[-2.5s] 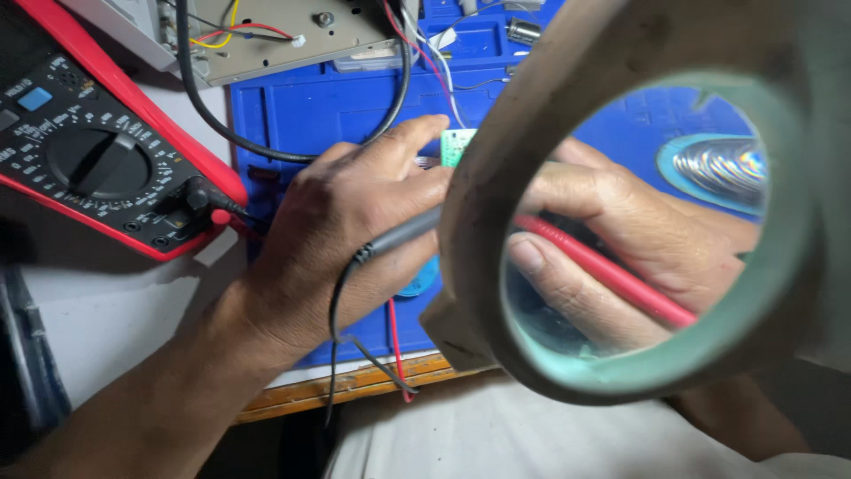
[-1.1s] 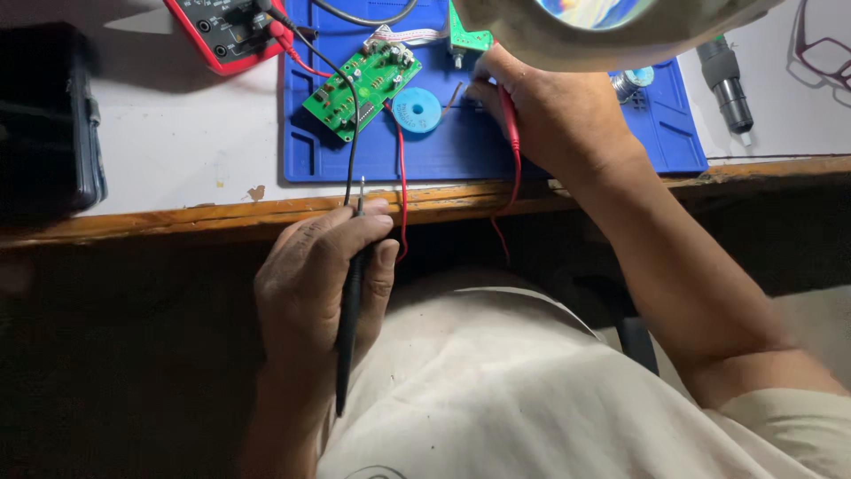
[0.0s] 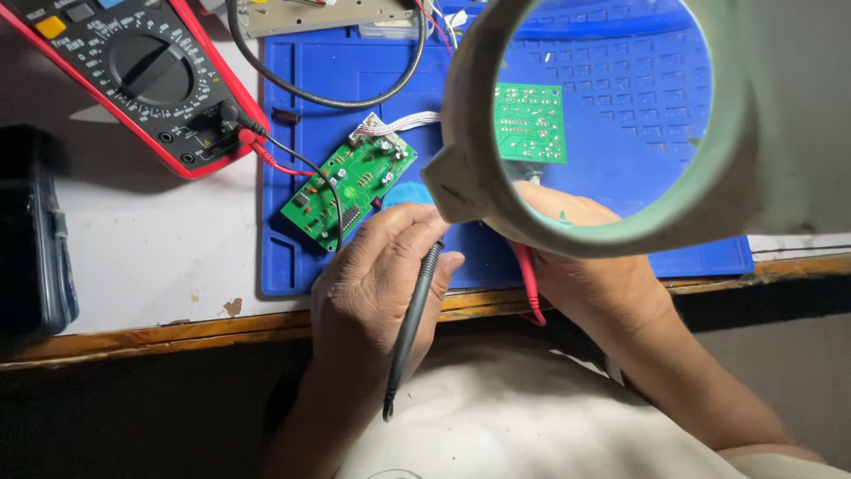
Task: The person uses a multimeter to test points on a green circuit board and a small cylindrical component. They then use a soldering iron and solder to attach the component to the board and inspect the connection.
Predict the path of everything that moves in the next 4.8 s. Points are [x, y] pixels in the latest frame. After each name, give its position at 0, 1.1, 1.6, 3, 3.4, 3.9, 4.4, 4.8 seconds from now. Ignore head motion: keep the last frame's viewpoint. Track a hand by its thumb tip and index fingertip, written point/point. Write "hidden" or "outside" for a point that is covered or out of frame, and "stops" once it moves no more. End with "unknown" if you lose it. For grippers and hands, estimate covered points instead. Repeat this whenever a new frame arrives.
black multimeter probe: [416, 309] [446, 269] [449, 268] [481, 255] [492, 225] [511, 221] [511, 225] [519, 219]
red multimeter probe: [524, 266] [639, 277] [636, 281] [549, 263] [541, 244] [549, 243] [548, 245] [554, 238]
left hand: [452, 257]/[445, 228] [488, 259]/[463, 259] [488, 255]/[470, 259] [475, 253]/[480, 243] [464, 227]/[459, 257] [366, 218]/[343, 191] [35, 54]/[39, 25] [50, 78]/outside
right hand: [522, 237]/[526, 245] [548, 262]/[530, 247] [545, 273]/[538, 255] [509, 254]/[505, 245] [499, 254]/[478, 223] [510, 240]/[490, 217] [495, 240]/[473, 214] [513, 237]/[492, 214]

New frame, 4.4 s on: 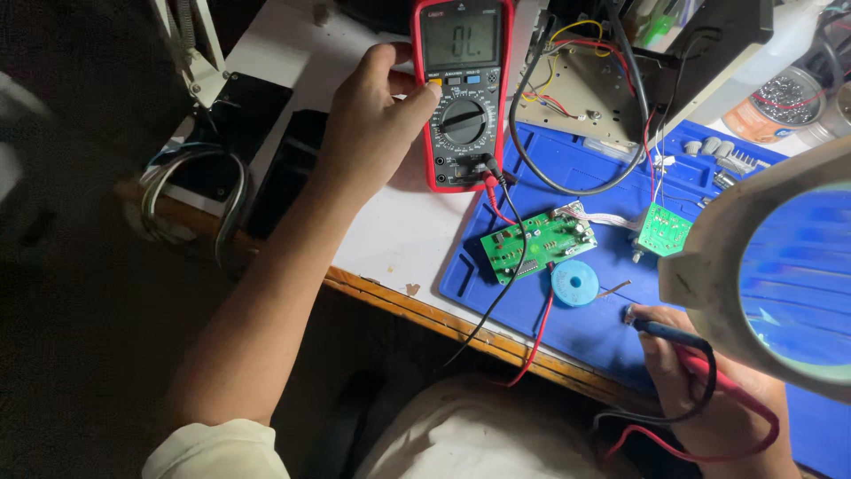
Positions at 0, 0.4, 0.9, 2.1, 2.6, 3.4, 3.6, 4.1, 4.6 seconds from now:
black multimeter probe: [665, 333] [666, 333] [667, 333] [669, 342] [667, 345] [663, 352] [666, 353] [660, 350] [655, 347]
red multimeter probe: [697, 365] [697, 364] [698, 364] [700, 373] [707, 396] [699, 396] [703, 404] [706, 420] [698, 409]
left hand: [432, 95]/[434, 80] [423, 108]/[408, 90] [435, 129]/[450, 142] [540, 241]/[542, 227] [681, 418]/[722, 375] [694, 424]/[719, 418] [690, 416]/[708, 420] [688, 423]/[712, 414] [686, 417]/[704, 412]
right hand: [648, 338]/[627, 310] [657, 345]/[638, 318] [656, 348]/[635, 320] [654, 352]/[638, 320] [648, 379]/[657, 395] [666, 349]/[661, 381] [662, 343]/[626, 340] [656, 390]/[643, 381] [666, 357]/[689, 392]

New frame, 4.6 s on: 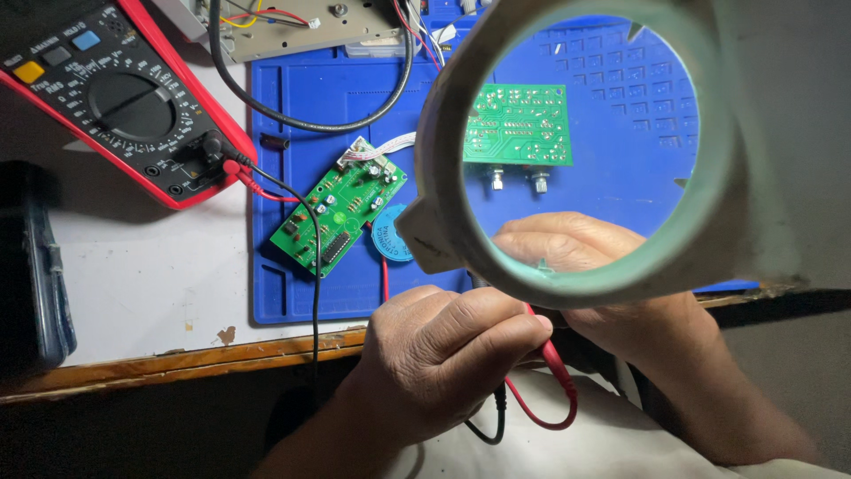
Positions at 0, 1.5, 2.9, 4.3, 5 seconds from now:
black multimeter probe: [480, 283] [509, 292] stops
red multimeter probe: [539, 333] [544, 292] stops
left hand: [531, 345]/[542, 335] [82, 128]/[109, 154] [79, 116]/[119, 163] [89, 117]/[126, 158] [71, 108]/[118, 157]
right hand: [497, 286]/[537, 303] [493, 295]/[467, 263] [487, 300]/[472, 264] stops

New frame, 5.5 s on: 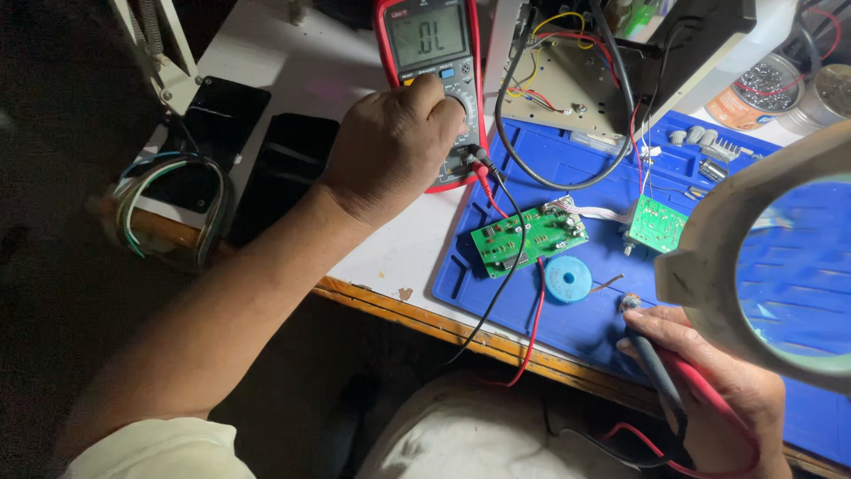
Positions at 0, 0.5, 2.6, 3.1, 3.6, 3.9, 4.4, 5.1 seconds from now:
black multimeter probe: [656, 369] [645, 348] [635, 317] stops
red multimeter probe: [693, 381] [699, 386] [660, 341] stops
left hand: [443, 113]/[438, 140] [681, 417]/[698, 407] [704, 414]/[710, 407] [695, 412]/[709, 405] [700, 413]/[707, 407] [703, 413]/[710, 406] [699, 418]/[709, 404] [699, 414]/[697, 400]
right hand: [631, 366]/[633, 330] [661, 370]/[638, 336] [802, 298]/[778, 270] [786, 308]/[764, 284] [749, 324]/[731, 304] [756, 300]/[740, 283] [691, 324]/[679, 311] [653, 312]/[646, 303]

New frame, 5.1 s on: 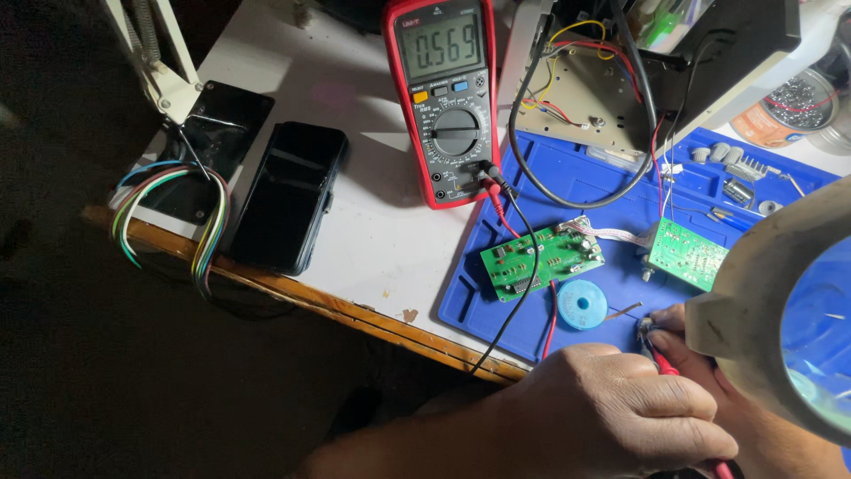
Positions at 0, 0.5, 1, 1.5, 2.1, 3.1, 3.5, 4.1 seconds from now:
left hand: [720, 464]/[716, 445] [715, 462]/[721, 447] [717, 459]/[719, 445] [713, 454]/[719, 448] [715, 451]/[717, 446] [712, 446]/[727, 445] [708, 440]/[730, 444] [703, 442]/[730, 448]
right hand: [664, 331]/[656, 320] [659, 327]/[664, 324] [663, 314]/[690, 318] [691, 278]/[715, 280] [665, 283]/[680, 284] [650, 328]/[659, 328] [675, 355]/[675, 340] [663, 323]/[670, 320]

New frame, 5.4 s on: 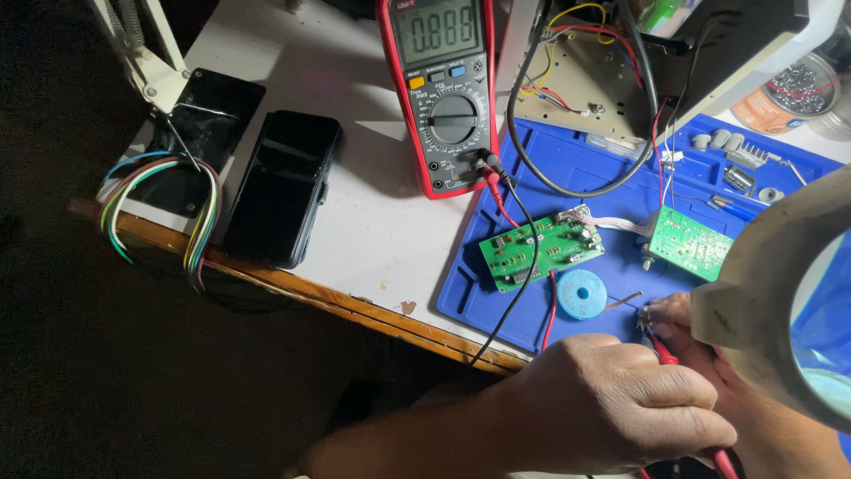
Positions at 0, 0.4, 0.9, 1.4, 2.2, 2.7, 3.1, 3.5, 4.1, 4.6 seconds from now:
black multimeter probe: [646, 342] [647, 341] [645, 340] [646, 342] [661, 379] [660, 377] [660, 369] [663, 363] [655, 361] [630, 439]
red multimeter probe: [672, 365] [672, 364] [670, 363] [671, 364] [694, 422] [693, 414] [695, 416] [694, 411] [687, 412] [687, 434]
left hand: [699, 429]/[730, 437] [708, 442]/[731, 438] [708, 432]/[725, 435] [708, 430]/[722, 433] [700, 443]/[714, 450] [701, 439]/[713, 445] [701, 436]/[718, 444] [700, 427]/[716, 440] [684, 428]/[705, 434] [692, 430]/[704, 426]
right hand: [666, 341]/[661, 320] [701, 343]/[685, 323] [653, 319]/[634, 308] [608, 273]/[580, 267] [644, 351]/[676, 373] [655, 367]/[679, 378] [671, 314]/[632, 346] [676, 316]/[635, 340] [675, 322]/[635, 330] [678, 322]/[637, 326]

